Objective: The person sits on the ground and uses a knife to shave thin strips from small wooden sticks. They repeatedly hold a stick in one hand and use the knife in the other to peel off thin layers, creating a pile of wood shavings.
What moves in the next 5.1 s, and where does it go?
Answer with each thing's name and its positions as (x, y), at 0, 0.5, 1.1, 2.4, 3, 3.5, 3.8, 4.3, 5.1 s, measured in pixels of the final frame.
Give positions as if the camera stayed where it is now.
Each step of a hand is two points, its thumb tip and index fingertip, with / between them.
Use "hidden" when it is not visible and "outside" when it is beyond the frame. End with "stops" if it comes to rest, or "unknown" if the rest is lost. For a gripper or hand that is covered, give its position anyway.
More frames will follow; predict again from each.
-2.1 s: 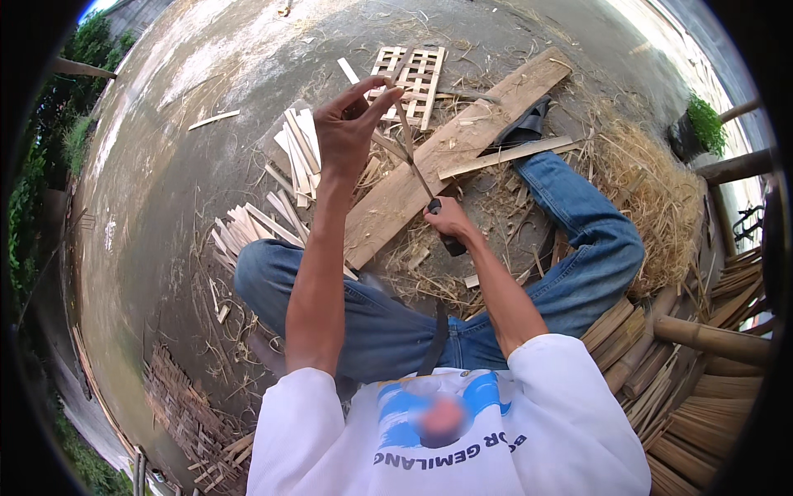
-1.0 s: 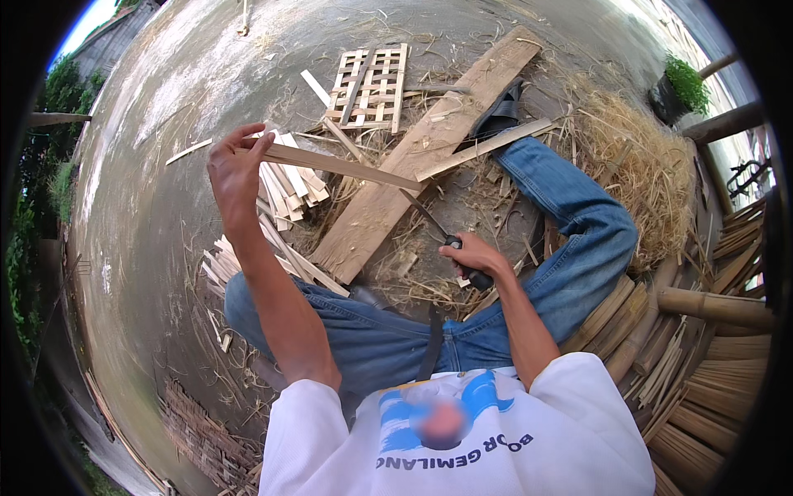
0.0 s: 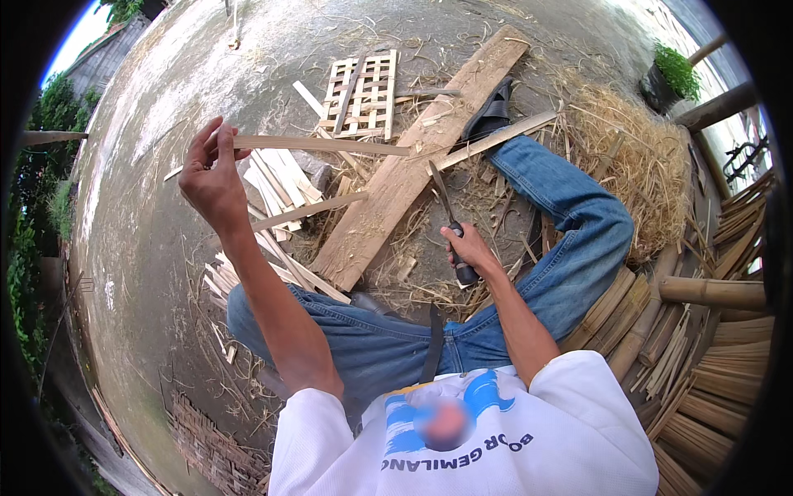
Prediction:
knife with black handle: (451, 219) (446, 224) (437, 207) (422, 151) (421, 154) (421, 157) (406, 142) (375, 166) (404, 227)
flat bamboo strip: (316, 145) (353, 147) (348, 138) (403, 147) (407, 142) (408, 150) (388, 149) (347, 141) (310, 184)
left hand: (226, 124)/(221, 118) (299, 119)/(295, 115) (319, 118)/(314, 107) (411, 150)/(411, 127) (409, 153)/(407, 127) (414, 152)/(410, 125) (373, 160)/(359, 152) (323, 120)/(328, 147) (222, 187)/(244, 188)
right hand: (442, 231)/(450, 237) (437, 234)/(443, 241) (433, 214)/(433, 225) (431, 164)/(408, 147) (426, 168)/(413, 136) (424, 175)/(416, 142) (412, 151)/(402, 126) (378, 181)/(374, 150) (401, 232)/(409, 257)

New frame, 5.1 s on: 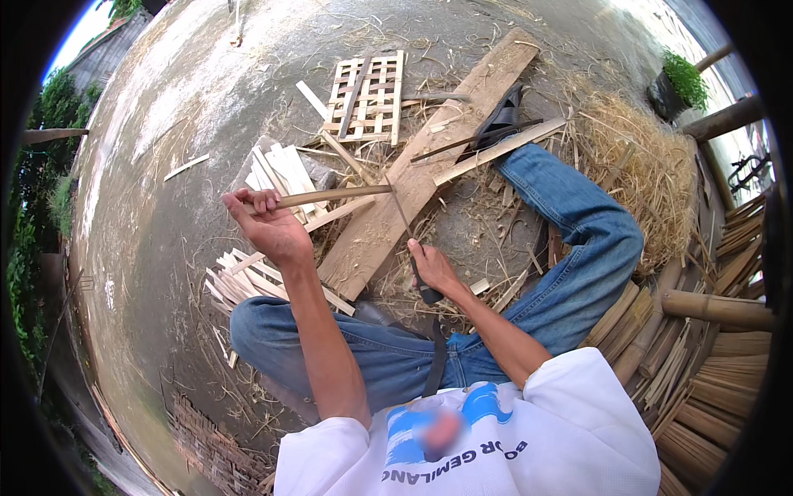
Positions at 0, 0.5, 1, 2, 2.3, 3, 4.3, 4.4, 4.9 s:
knife with black handle: (411, 237) (359, 250) (379, 239) (378, 244) (418, 243) (435, 183) (426, 210) (437, 205) (411, 226)
flat bamboo strip: (316, 196) (325, 195) (321, 198) (325, 199) (323, 196) (370, 174) (321, 174) (327, 187) (327, 180)
left hand: (223, 199)/(246, 200) (227, 199)/(252, 205) (221, 202)/(245, 206) (219, 204)/(251, 217) (221, 195)/(254, 212) (377, 165)/(384, 165) (309, 151)/(331, 143) (256, 151)/(277, 139) (270, 169)/(253, 156)
right hand: (408, 242)/(415, 267) (380, 252)/(395, 268) (390, 239)/(405, 253) (389, 249)/(400, 267) (414, 239)/(418, 261) (433, 209)/(446, 209) (410, 227)/(418, 240) (422, 224)/(432, 232) (400, 243)/(411, 248)

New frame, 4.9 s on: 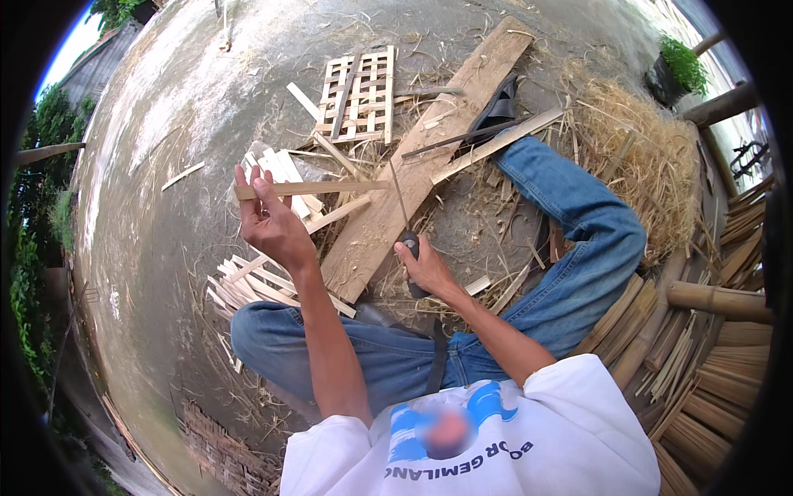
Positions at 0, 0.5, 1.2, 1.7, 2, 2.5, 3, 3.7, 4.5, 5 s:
knife with black handle: (406, 227) (373, 230) (369, 236) (405, 226) (338, 227) (353, 223) (406, 223) (432, 161) (473, 184) (323, 198)
flat bamboo strip: (316, 187) (305, 191) (302, 187) (303, 184) (305, 182) (306, 178) (305, 167) (410, 160) (423, 175) (311, 196)
left hand: (257, 181)/(240, 168) (250, 195)/(230, 187) (249, 181)/(230, 170) (253, 180)/(232, 169) (261, 176)/(236, 168) (251, 173)/(246, 159) (325, 172)/(315, 161) (408, 182)/(413, 187) (423, 188)/(435, 196) (319, 196)/(329, 194)
right hand: (395, 245)/(408, 248) (372, 245)/(379, 250) (382, 249)/(391, 249) (406, 239)/(409, 252) (352, 253)/(364, 249) (359, 238)/(368, 242) (403, 232)/(409, 245) (461, 171)/(470, 164) (462, 192)/(483, 202) (349, 219)/(350, 205)

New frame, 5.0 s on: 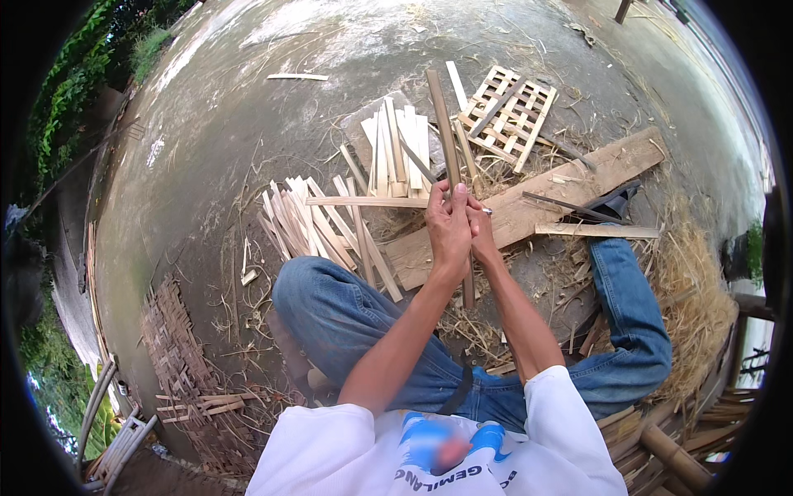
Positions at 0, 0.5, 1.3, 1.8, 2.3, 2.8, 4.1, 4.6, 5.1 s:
knife with black handle: (436, 182) (516, 219) (532, 238) (471, 240) (496, 253) (500, 255) (476, 250) (497, 252) (498, 255)
flat bamboo strip: (455, 180) (456, 193) (440, 199) stops
flat pale bamboo strip: (382, 202) (484, 185) (432, 180) (429, 179) (422, 179) (430, 174) (431, 179) (432, 175) (469, 135)
left hand: (460, 184)/(465, 187) (467, 196)/(465, 194) (440, 169)/(438, 158) (434, 170)/(427, 152) (435, 169)/(429, 151) (438, 161)/(439, 146) (438, 171)/(437, 158) (439, 170)/(438, 157) (494, 180)/(499, 181)
right hand: (450, 215)/(455, 203) (496, 225)/(506, 237) (513, 247)/(525, 252) (468, 251)/(467, 263) (492, 253)/(487, 270) (493, 257)/(488, 275) (475, 263)/(478, 276) (493, 261)/(491, 276) (488, 266)/(492, 275)

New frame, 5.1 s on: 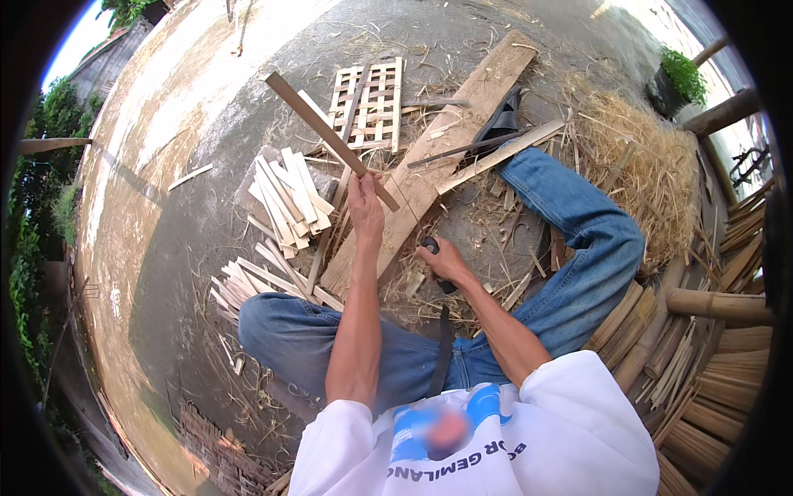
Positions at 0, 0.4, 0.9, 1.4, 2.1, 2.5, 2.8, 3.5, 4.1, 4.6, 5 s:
knife with black handle: (421, 232) (422, 195) (478, 153) (525, 126) (477, 156) (499, 132) (485, 173) (438, 216) (377, 234) (409, 232) (368, 242)
flat pale bamboo strip: (338, 146) (404, 167) (428, 181) (436, 180) (425, 187) (439, 202) (386, 176) (316, 194) (313, 195) (314, 195) (316, 187)
left hand: (367, 174)/(375, 172) (409, 188)/(415, 184) (429, 213)/(436, 210) (428, 211)/(418, 205) (420, 217)/(410, 208) (435, 224)/(427, 219) (401, 196)/(401, 193) (263, 185)/(258, 171) (271, 190)/(264, 175) (273, 187)/(262, 174) (294, 179)/(260, 168)
right hand: (416, 246)/(427, 252) (447, 213)/(457, 213) (494, 171)/(502, 169) (519, 157)/(525, 166) (501, 176)/(511, 176) (515, 157)/(526, 158) (467, 183)/(472, 196) (426, 228)/(441, 227) (373, 244)/(381, 255) (401, 240)/(409, 252) (372, 254)/(382, 267)

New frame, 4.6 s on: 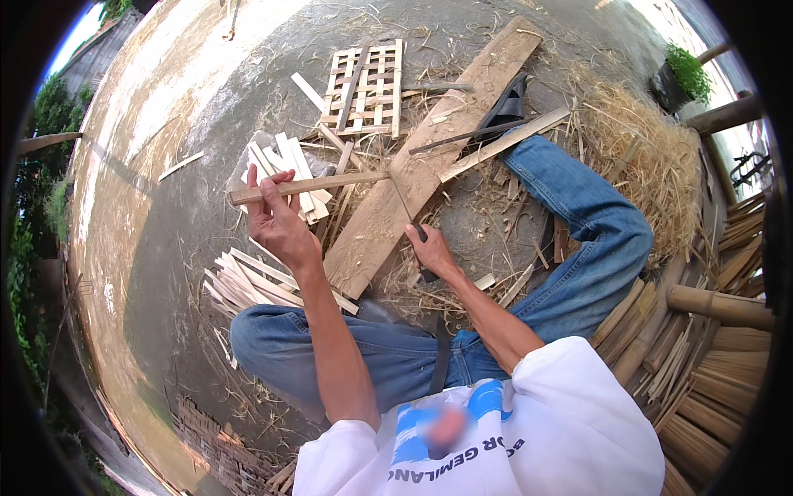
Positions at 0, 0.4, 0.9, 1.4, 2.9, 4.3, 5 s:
knife with black handle: (410, 221) (368, 233) (402, 225) (413, 223) (407, 224) (414, 213) (428, 215)
flat pale bamboo strip: (311, 185) (313, 176) (312, 173) (312, 175) (308, 180) (371, 180) (346, 229)
left hand: (266, 177)/(254, 162) (289, 168)/(252, 156) (282, 167)/(249, 157) (280, 169)/(248, 158) (276, 174)/(248, 159) (376, 187)/(386, 191) (352, 229)/(347, 216)
right hand: (402, 229)/(409, 241) (373, 246)/(383, 258) (396, 238)/(406, 248) (407, 235)/(416, 248) (403, 230)/(412, 247) (401, 226)/(406, 252) (427, 243)/(445, 233)

